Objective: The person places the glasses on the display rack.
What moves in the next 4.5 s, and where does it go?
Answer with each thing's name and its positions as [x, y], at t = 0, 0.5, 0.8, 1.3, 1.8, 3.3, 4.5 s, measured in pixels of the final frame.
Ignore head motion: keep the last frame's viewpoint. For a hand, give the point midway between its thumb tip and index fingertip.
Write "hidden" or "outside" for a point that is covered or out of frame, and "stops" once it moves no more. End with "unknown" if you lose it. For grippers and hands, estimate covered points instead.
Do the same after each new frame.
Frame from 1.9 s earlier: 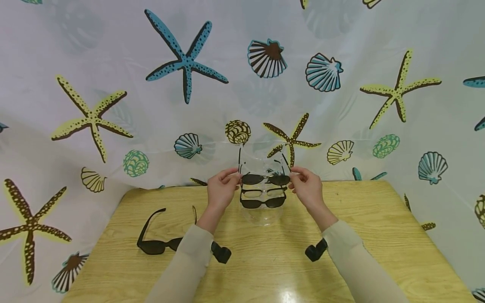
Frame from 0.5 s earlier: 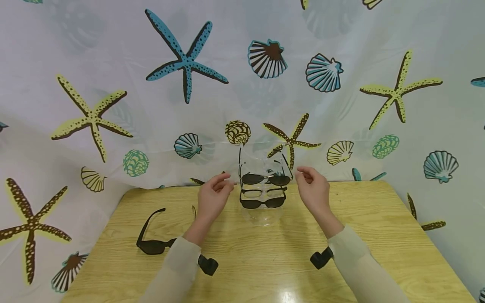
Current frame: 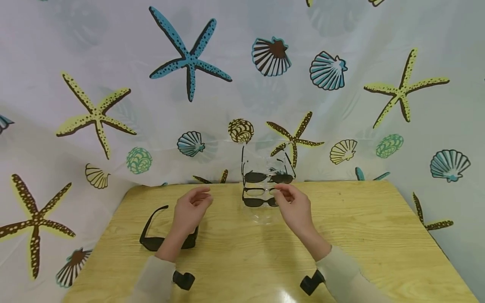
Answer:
black thick-framed sunglasses: [164, 242] [164, 242] [164, 242] [164, 242] [164, 242] [175, 237] [187, 219]
left hand: [203, 188] [165, 202] [150, 207] [137, 216] [138, 219] [145, 216] [152, 199]
right hand: [259, 186] [230, 199] [213, 209] [198, 219] [191, 222] [194, 216] [207, 192]

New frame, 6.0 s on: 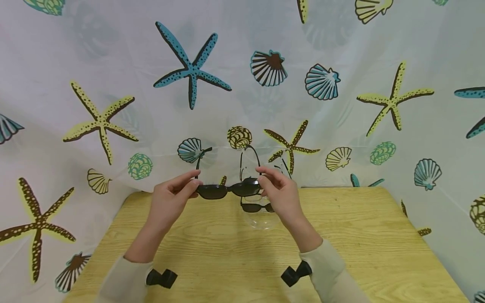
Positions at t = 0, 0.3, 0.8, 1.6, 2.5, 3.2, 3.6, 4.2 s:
black thick-framed sunglasses: [229, 189] [238, 183] [251, 179] [264, 174] [267, 168] stops
left hand: [192, 173] [201, 170] [214, 166] [228, 162] [232, 155] stops
right hand: [244, 172] [252, 167] [263, 163] [272, 161] [274, 157] stops

